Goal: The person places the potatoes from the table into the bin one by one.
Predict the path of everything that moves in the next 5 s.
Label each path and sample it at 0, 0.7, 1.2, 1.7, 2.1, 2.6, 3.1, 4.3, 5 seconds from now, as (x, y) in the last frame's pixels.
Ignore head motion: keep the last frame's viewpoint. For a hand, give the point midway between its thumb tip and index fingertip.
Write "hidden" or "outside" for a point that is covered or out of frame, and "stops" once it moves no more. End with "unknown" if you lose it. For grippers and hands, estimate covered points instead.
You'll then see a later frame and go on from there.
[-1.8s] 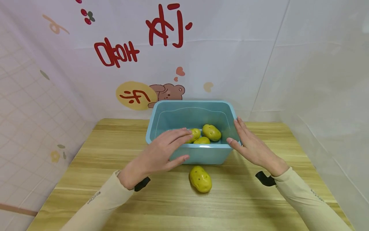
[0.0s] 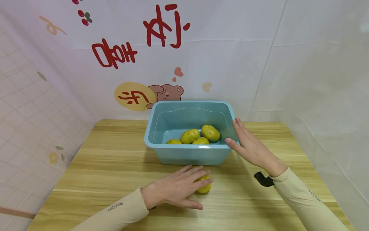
yellow potato: (201, 182) (201, 189) (201, 194) (201, 195) (200, 193) (200, 187) (199, 180) (177, 131) hidden
left hand: (209, 195) (208, 199) (204, 203) (203, 203) (204, 201) (205, 196) (202, 188) (181, 137) unknown

